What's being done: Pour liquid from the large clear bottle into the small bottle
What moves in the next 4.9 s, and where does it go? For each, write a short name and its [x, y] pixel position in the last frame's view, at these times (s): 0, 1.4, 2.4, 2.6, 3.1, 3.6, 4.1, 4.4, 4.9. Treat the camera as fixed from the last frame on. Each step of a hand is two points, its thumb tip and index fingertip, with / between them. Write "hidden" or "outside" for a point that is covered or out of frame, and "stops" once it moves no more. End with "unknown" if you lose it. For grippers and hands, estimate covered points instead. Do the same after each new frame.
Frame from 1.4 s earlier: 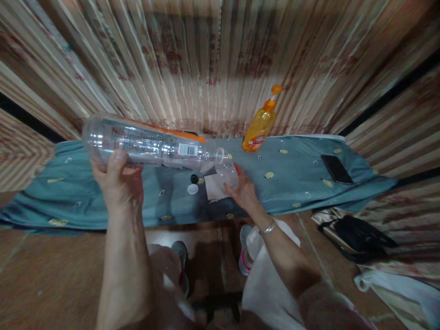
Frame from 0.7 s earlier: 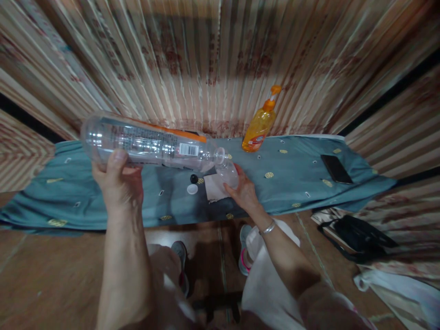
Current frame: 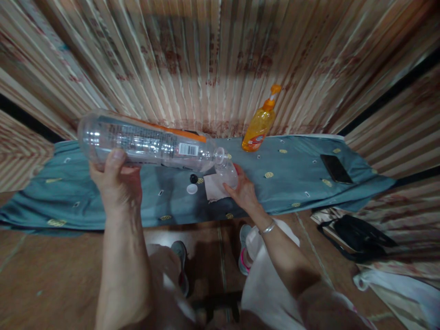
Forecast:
left hand: [129, 154]/[104, 123] [132, 153]/[98, 116] [132, 153]/[95, 111] [133, 155]/[96, 112] [132, 155]/[97, 111] [132, 155]/[94, 111] [132, 158]/[91, 106] [133, 155]/[91, 105] [132, 155]/[94, 111]

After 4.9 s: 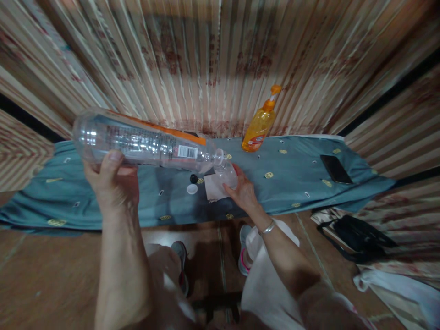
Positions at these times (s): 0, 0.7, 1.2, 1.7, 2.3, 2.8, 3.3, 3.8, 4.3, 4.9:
left hand: [133, 155]/[94, 111] [132, 156]/[88, 107] [131, 155]/[85, 101] [132, 158]/[89, 107] [131, 156]/[91, 109] [134, 157]/[92, 110] [131, 155]/[88, 104] [131, 155]/[87, 106] [129, 155]/[78, 103] [128, 156]/[74, 99]

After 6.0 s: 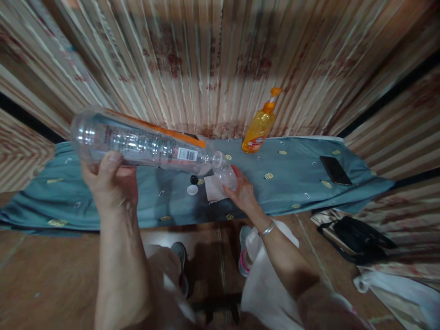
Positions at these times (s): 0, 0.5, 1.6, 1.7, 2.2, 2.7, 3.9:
left hand: [132, 157]/[91, 112] [130, 158]/[89, 113] [132, 156]/[88, 109] [131, 155]/[86, 109] [132, 156]/[91, 107] [131, 156]/[81, 110] [130, 157]/[97, 121]

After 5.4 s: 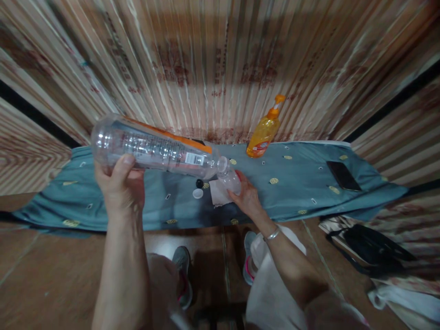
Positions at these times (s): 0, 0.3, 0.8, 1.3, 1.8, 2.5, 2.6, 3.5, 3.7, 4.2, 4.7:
left hand: [143, 156]/[106, 121] [143, 157]/[112, 129] [146, 152]/[118, 124] [149, 151]/[121, 121] [150, 152]/[116, 117] [145, 159]/[116, 125] [143, 159]/[114, 126] [142, 159]/[112, 129] [142, 160]/[112, 126] [140, 159]/[114, 134] [140, 160]/[103, 123]

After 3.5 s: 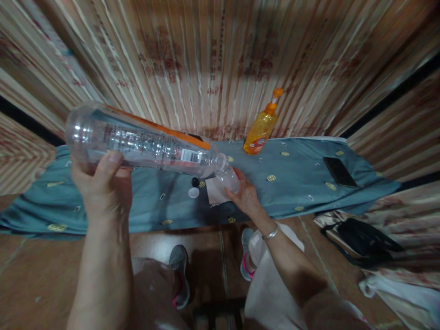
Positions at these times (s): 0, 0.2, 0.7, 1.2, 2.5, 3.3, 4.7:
left hand: [129, 159]/[94, 125] [128, 160]/[93, 122] [127, 158]/[97, 131] [127, 160]/[83, 118] [126, 159]/[86, 123] stops

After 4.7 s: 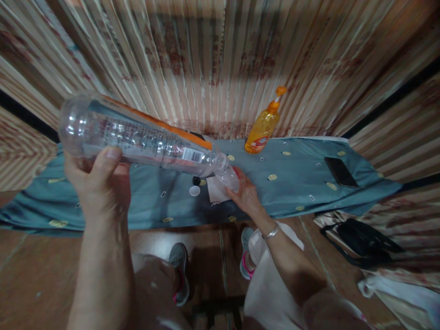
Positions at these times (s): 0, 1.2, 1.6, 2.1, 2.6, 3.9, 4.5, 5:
left hand: [126, 158]/[84, 118] [126, 155]/[78, 115] [125, 156]/[75, 111] [125, 156]/[89, 124] [122, 156]/[83, 120] [126, 157]/[99, 131] [124, 157]/[100, 129] [123, 158]/[81, 120]

